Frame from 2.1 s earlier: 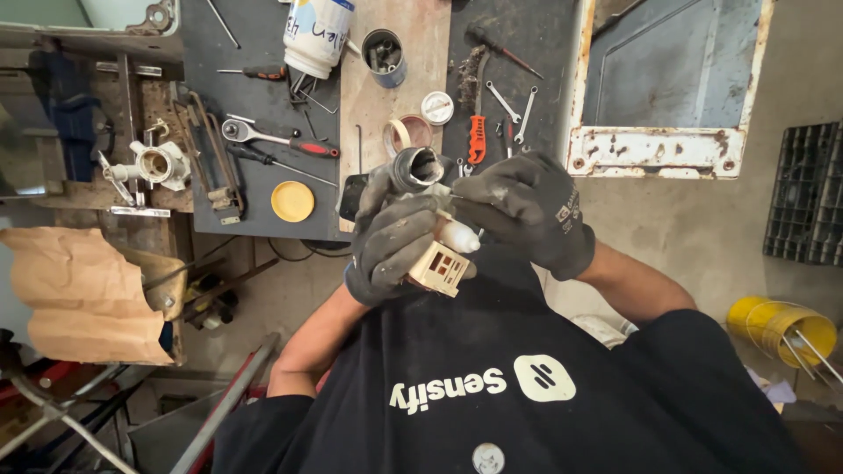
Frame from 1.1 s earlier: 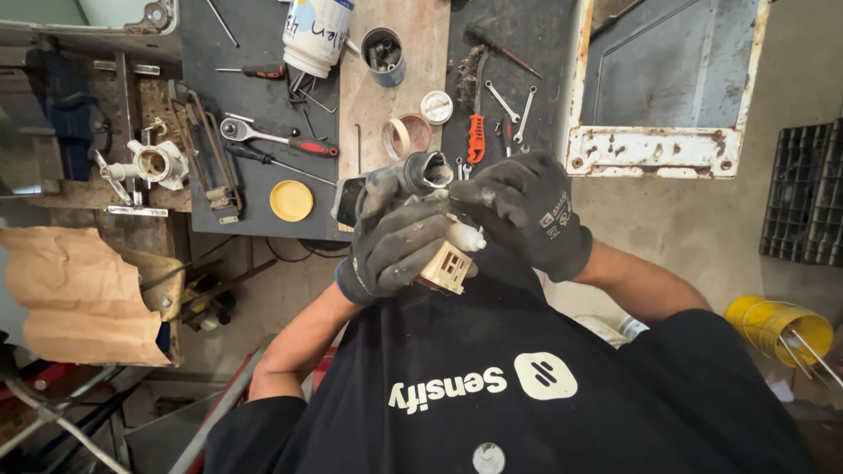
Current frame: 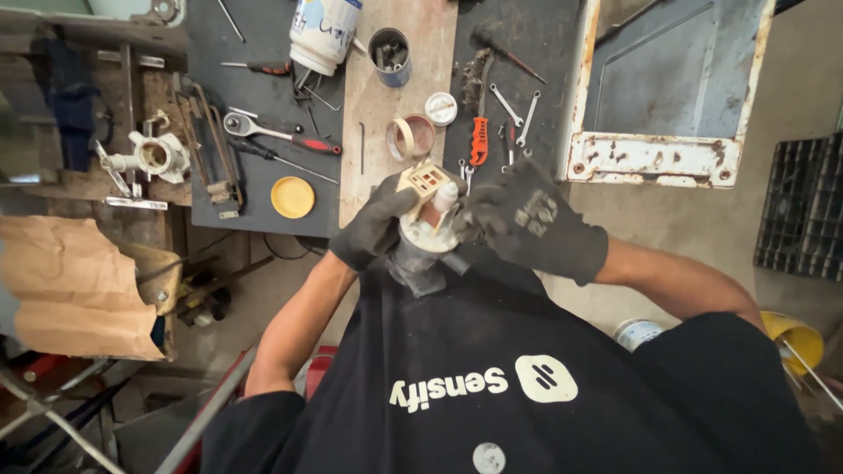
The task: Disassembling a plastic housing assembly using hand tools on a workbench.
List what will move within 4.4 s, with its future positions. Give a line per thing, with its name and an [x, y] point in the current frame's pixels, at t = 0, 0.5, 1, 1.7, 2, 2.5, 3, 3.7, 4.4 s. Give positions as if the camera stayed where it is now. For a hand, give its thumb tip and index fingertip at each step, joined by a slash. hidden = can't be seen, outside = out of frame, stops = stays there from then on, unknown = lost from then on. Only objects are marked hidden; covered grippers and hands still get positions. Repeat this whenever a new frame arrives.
plastic pump assembly with grey housing and cream motor block: [427, 226] [452, 195] [489, 218] [449, 213] [461, 215] [466, 228] [467, 230] [462, 240] [462, 246]
left hand: [418, 195]/[445, 175] [477, 238]/[457, 199] [472, 241]/[443, 155] [466, 255]/[434, 199] [484, 276]/[436, 168] [488, 285]/[434, 175] [492, 285]/[428, 178] [484, 300]/[432, 185] [488, 303]/[426, 196]
right hand: [487, 195]/[481, 190] [487, 145]/[485, 153] [480, 160]/[484, 156] [459, 192]/[472, 172] [466, 196]/[475, 173] [525, 230]/[521, 208] [525, 223]/[514, 213] [518, 240]/[517, 220] [502, 246]/[507, 227]

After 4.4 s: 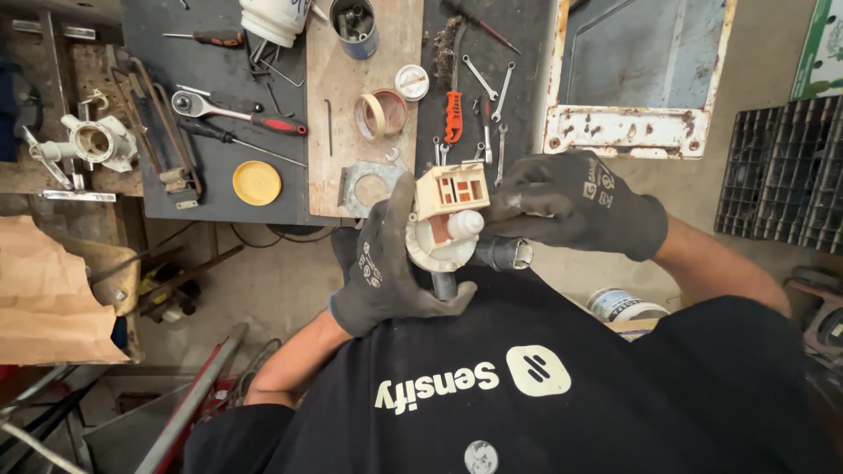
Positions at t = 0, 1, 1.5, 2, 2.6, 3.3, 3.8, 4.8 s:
plastic pump assembly with grey housing and cream motor block: [445, 230] [448, 235] [447, 233] [445, 226] [447, 235] [449, 238] [434, 232] [429, 224]
left hand: [474, 288]/[405, 178] [475, 293]/[418, 182] [473, 286]/[402, 187] [480, 281]/[398, 180] [477, 293]/[410, 187] [463, 300]/[422, 190] [411, 278]/[443, 185] [452, 246]/[383, 163]
right hand: [487, 229]/[491, 208] [490, 216]/[494, 212] [505, 214]/[496, 206] [503, 214]/[486, 219] [492, 236]/[486, 237] [488, 243]/[484, 247] [489, 223]/[469, 222] [465, 233]/[456, 220]

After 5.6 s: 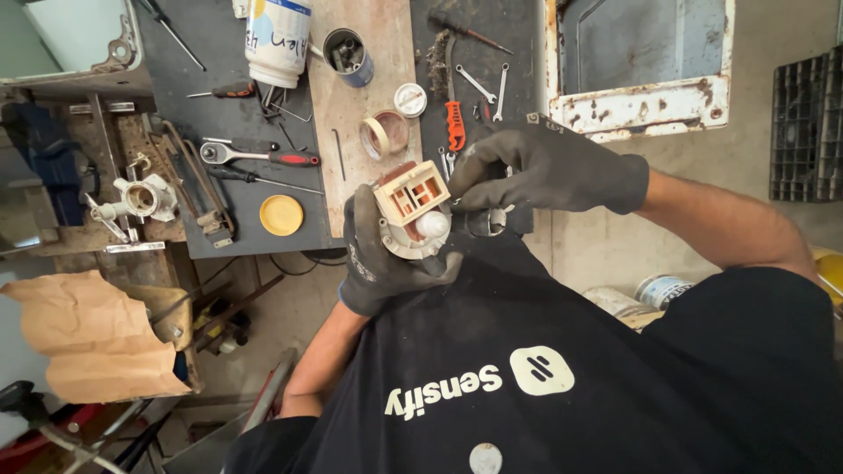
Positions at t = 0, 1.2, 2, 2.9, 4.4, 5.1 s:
plastic pump assembly with grey housing and cream motor block: [419, 217] [427, 214] [433, 214] [428, 207] [428, 200] [433, 250]
small metal hex key: [454, 201] [489, 172] [476, 174] [471, 170] [464, 177] [470, 219]
left hand: [471, 230]/[356, 177] [481, 265]/[372, 166] [474, 261]/[383, 173] [479, 244]/[382, 169] [469, 247]/[372, 156] [374, 264]/[464, 218]
right hand: [454, 214]/[450, 206] [470, 199]/[472, 179] [466, 203]/[461, 173] [462, 190]/[466, 133] [469, 170]/[471, 160] [486, 177]/[481, 189]

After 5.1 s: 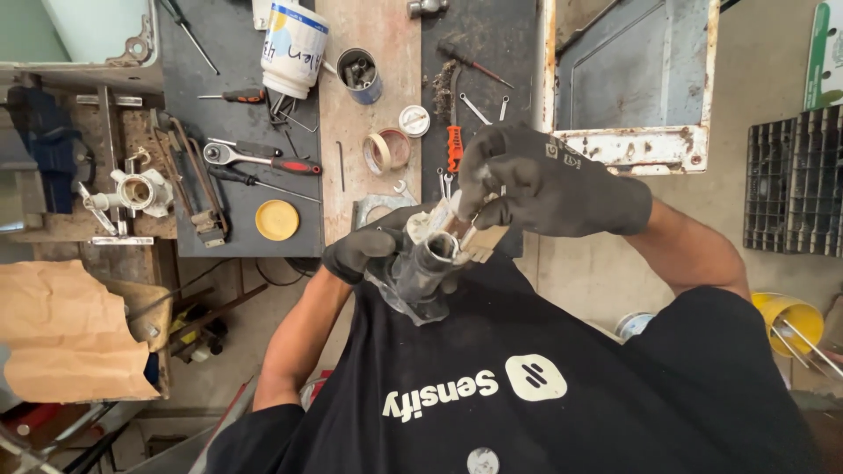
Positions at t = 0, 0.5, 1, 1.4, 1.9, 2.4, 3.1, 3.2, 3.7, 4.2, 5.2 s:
plastic pump assembly with grey housing and cream motor block: [435, 250] [440, 244] [434, 233] [431, 206] [429, 217] [437, 272] [434, 215] [430, 207] [431, 200] [438, 231] [433, 264]
small metal hex key: [472, 224] [471, 215] [470, 204] [470, 186] [467, 206] [451, 233] [472, 183] [473, 181] [468, 197] [464, 212] [463, 222]
left hand: [377, 258]/[466, 222] [390, 249]/[464, 223] [408, 247]/[452, 185] [428, 259]/[403, 159] [425, 272]/[410, 166] [391, 276]/[456, 207] [431, 268]/[412, 166] [439, 259]/[399, 159] [459, 253]/[386, 164] [429, 277]/[432, 178] [384, 252]/[460, 263]
right hand: [490, 185]/[485, 196] [483, 195]/[472, 191] [480, 183]/[467, 186] [492, 194]/[492, 197] [475, 203]/[501, 197] [479, 231]/[488, 222] [475, 201]/[470, 183] [479, 198]/[470, 172] [467, 179]/[466, 183] [470, 198]/[474, 208] [496, 202]/[463, 188]

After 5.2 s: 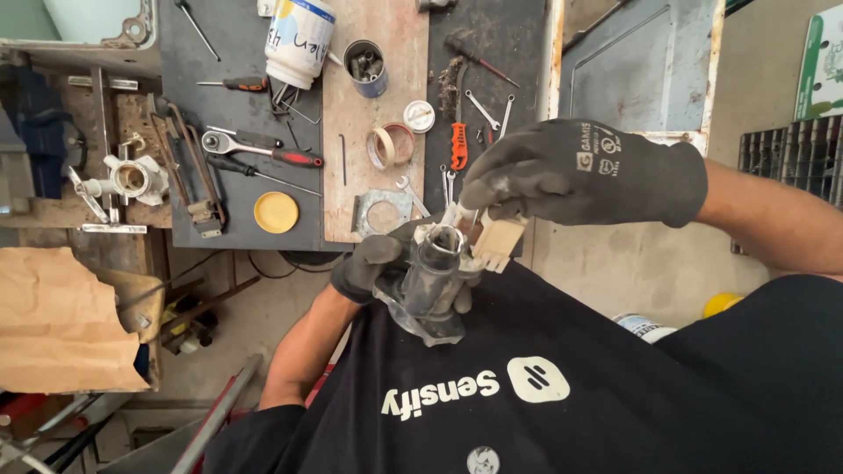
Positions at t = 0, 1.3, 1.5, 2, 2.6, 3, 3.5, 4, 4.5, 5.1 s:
plastic pump assembly with grey housing and cream motor block: [444, 261] [424, 180] [425, 189] [385, 202] [385, 223] [416, 218] [461, 223] [428, 203] [346, 178] [462, 201]
small metal hex key: [476, 220] [461, 209] [444, 195] [379, 211] [382, 211] [415, 214] [456, 208] hidden hidden hidden
left hand: [395, 248]/[469, 260] [460, 233]/[384, 151] [461, 228]/[392, 151] [417, 242]/[359, 167] [408, 266]/[363, 180] [435, 274]/[398, 176] [482, 273]/[449, 171] [446, 260]/[405, 168] [377, 200]/[321, 160] [495, 235]/[439, 187]
right hand: [510, 201]/[477, 185] [479, 187]/[471, 193] [458, 193]/[480, 201] [382, 213]/[397, 218] [393, 213]/[396, 194] [424, 213]/[441, 204] [467, 205]/[486, 201] [495, 163]/[497, 168] [474, 223]/[470, 217] [539, 262]/[543, 267]

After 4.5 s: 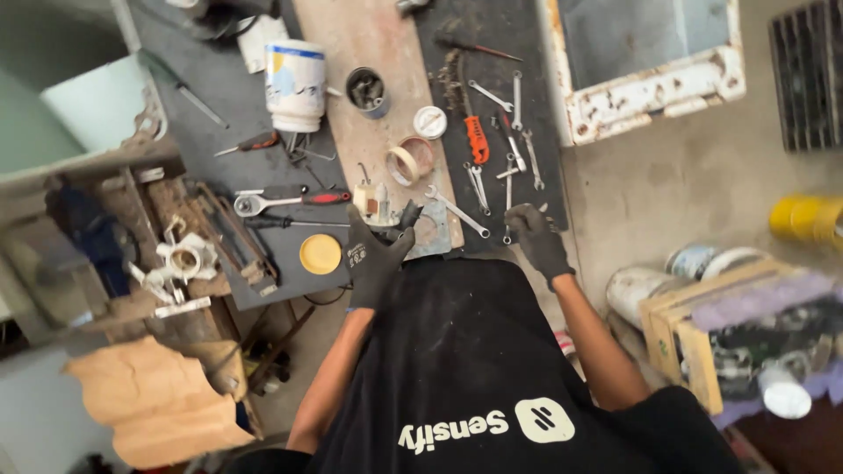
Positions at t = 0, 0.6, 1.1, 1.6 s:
plastic pump assembly with grey housing and cream motor block: [382, 215] [502, 206] [554, 77] outside
left hand: [418, 228]/[353, 203] [545, 231]/[474, 198] [602, 80]/[537, 79] outside
right hand: [514, 217]/[508, 212] [589, 236]/[594, 238] [723, 276]/[720, 268] [811, 184]/[804, 178]

